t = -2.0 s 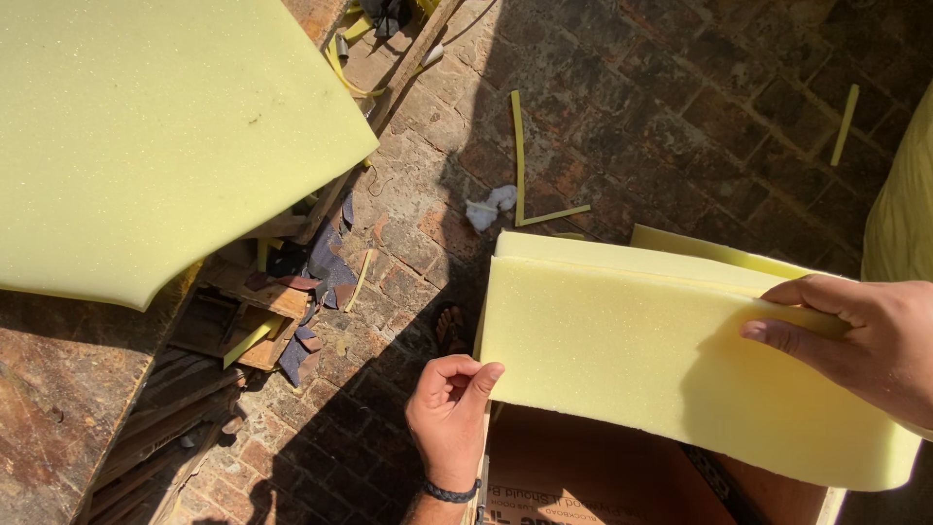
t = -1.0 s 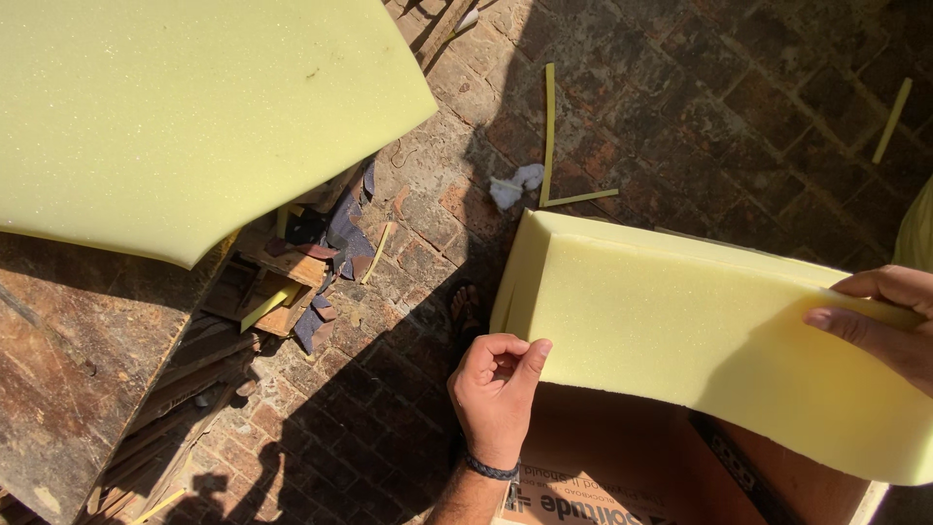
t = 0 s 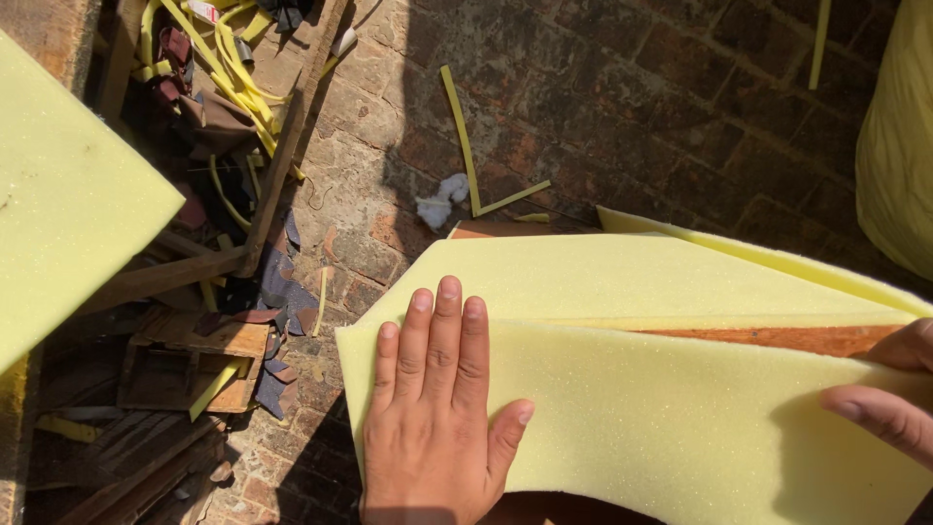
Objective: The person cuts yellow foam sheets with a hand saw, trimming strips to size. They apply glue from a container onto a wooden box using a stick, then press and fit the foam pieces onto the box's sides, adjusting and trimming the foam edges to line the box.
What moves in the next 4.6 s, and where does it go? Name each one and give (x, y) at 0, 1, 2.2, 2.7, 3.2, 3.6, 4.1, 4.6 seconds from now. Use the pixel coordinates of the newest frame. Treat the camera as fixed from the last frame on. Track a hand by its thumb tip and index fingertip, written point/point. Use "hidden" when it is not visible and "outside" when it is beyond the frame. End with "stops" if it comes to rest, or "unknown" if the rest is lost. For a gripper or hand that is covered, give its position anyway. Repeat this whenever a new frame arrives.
rectangular yellow foam piece: (641, 423) (655, 397) (605, 327) (616, 335) (622, 282) (595, 265) stops
left hand: (523, 404)/(466, 305) (712, 403)/(671, 294) (455, 303)/(393, 227) (511, 324)/(495, 243) (497, 378)/(453, 302) (240, 496)/(224, 468) (50, 424)/(33, 419) (57, 407)/(74, 396)
right hand: (780, 388)/(798, 372) (846, 340)/(923, 326) (669, 298)/(764, 208) (655, 316)/(752, 224) (701, 235)/(782, 148) (370, 363)/(382, 289) (127, 510)/(149, 458) outside/(88, 504)

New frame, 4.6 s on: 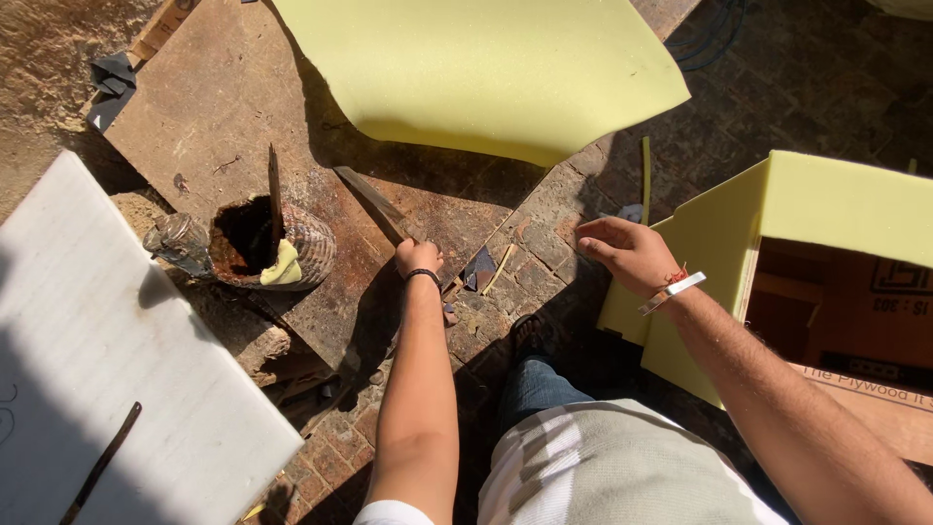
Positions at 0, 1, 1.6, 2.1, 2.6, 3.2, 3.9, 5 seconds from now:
rectangular yellow foam piece: (857, 207) (857, 207) (857, 207) (783, 222) (787, 226) (781, 222) outside outside
long yellow foam strip: hidden hidden hidden hidden hidden hidden outside (459, 30)
metal hand saw blade: (375, 207) outside outside outside outside outside outside (773, 134)
left hand: (430, 239)/(430, 240) outside/(932, 421) outside outside outside outside outside (455, 197)/(451, 181)
right hand: (584, 244)/(581, 235) outside (920, 451)/(896, 438) (885, 408)/(856, 381) (918, 355)/(885, 332) (925, 364)/(894, 342) outside (784, 208)/(762, 198)

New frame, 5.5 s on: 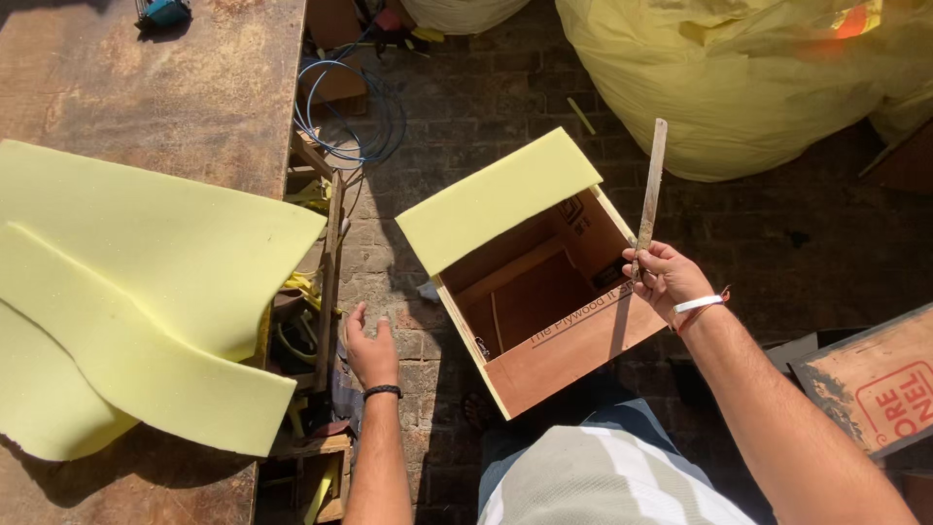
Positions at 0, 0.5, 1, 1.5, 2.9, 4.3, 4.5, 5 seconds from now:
metal hand saw blade: (652, 197) (577, 191) (530, 201) (526, 191) (596, 212) (522, 170) (529, 175) (509, 132)
left hand: (383, 317)/(364, 305) (555, 211)/(531, 193) (560, 210)/(522, 184) (556, 216)/(521, 184) (533, 200)/(511, 181) (548, 177)/(508, 168) (547, 169)/(508, 160) (539, 175)/(501, 175)
right hand: (641, 253)/(638, 244) (606, 239)/(595, 235) (570, 245)/(555, 239) (569, 242)/(554, 235) (644, 266)/(626, 258) (579, 174)/(567, 183) (589, 176)/(576, 185) (576, 127)/(561, 135)

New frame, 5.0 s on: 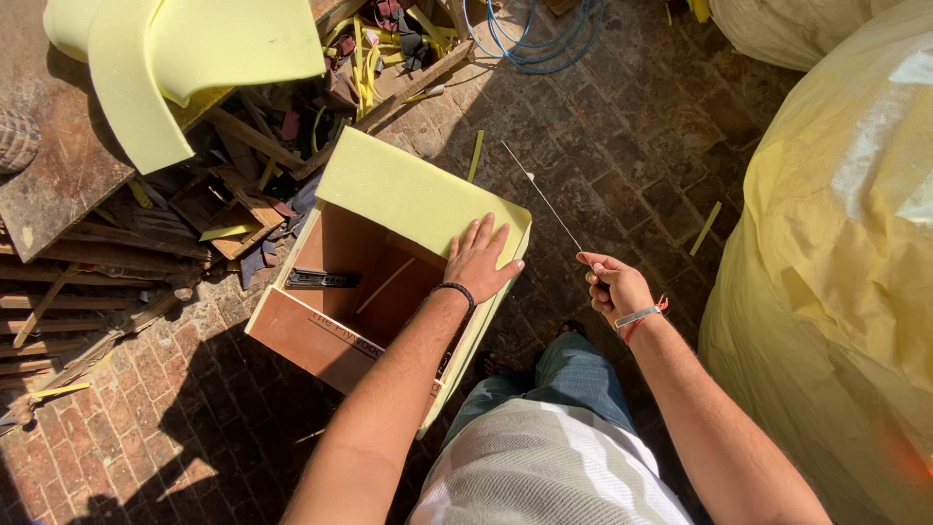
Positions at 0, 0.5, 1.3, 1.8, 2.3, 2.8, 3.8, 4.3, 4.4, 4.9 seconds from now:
metal hand saw blade: (545, 201) (449, 121) (392, 142) (414, 108) (391, 91) (372, 125) (393, 179) (394, 181) (395, 182) (404, 188)
left hand: (519, 261)/(503, 222) (417, 179)/(375, 164) (404, 175)/(354, 163) (398, 172)/(353, 162) (341, 157)/(335, 155) (328, 187)/(321, 184) (347, 171)/(349, 176) stops
right hand: (596, 266)/(581, 256) (497, 128)/(484, 134) (440, 113)/(430, 125) (463, 89)/(451, 99) (454, 102)/(446, 108) (425, 153)/(421, 141) (448, 201)/(438, 182) (452, 202)/(443, 182) (453, 203)/(445, 185) (459, 209)/(447, 191)

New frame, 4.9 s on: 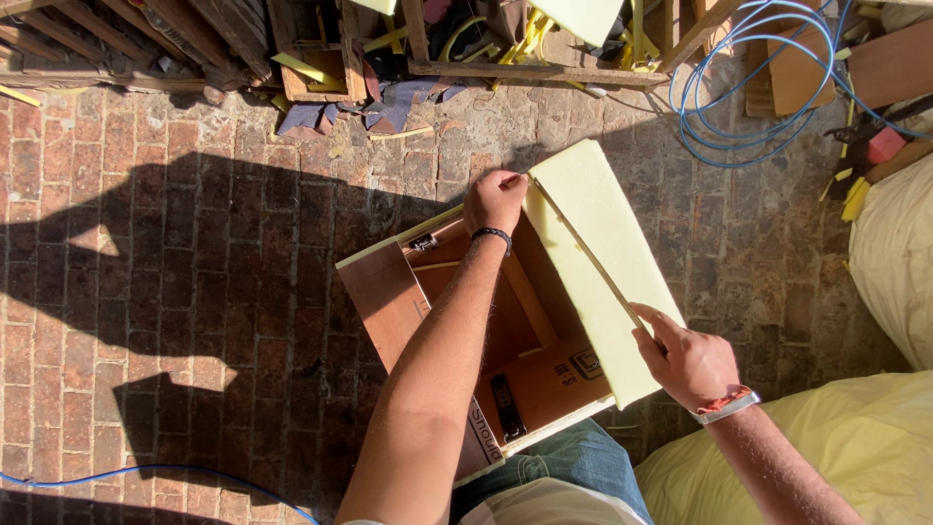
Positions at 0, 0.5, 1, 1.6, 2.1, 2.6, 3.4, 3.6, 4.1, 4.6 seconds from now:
narrow yellow foam strip: hidden hidden (553, 249) (550, 276) (539, 296) (506, 294) (396, 306) (372, 304) (363, 239) (302, 183)
metal hand saw blade: (588, 252) (598, 260) (576, 255) (641, 323) (655, 386) (663, 445) (537, 297) (573, 296) (502, 330) (487, 306)
left hand: (524, 176)/(517, 177) (527, 192)/(506, 186) (537, 225)/(531, 219) (513, 243)/(507, 235) (488, 250)/(483, 238) (467, 251)/(457, 236) (355, 311)/(355, 302) (318, 307)/(317, 303) (294, 233)/(305, 230) (238, 184)/(250, 182)
right hand: (632, 325)/(630, 293) (657, 333)/(648, 294) (616, 265)/(610, 262) (698, 351)/(675, 333) (710, 439)/(696, 412) (693, 508)/(700, 485) (566, 373)/(567, 346) (586, 385)/(590, 362) (473, 417)/(495, 396) (455, 383)/(474, 361)

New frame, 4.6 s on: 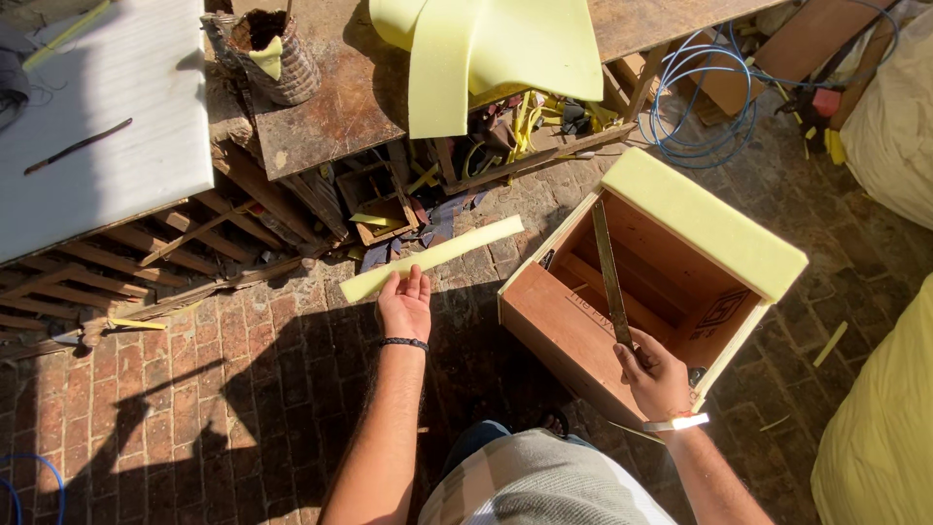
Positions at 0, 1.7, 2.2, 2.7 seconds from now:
metal hand saw blade: (611, 277) (401, 93) (387, 86) hidden
right hand: (615, 346)/(619, 329) (416, 132)/(422, 131) (387, 110)/(395, 110) (310, 37)/(300, 24)

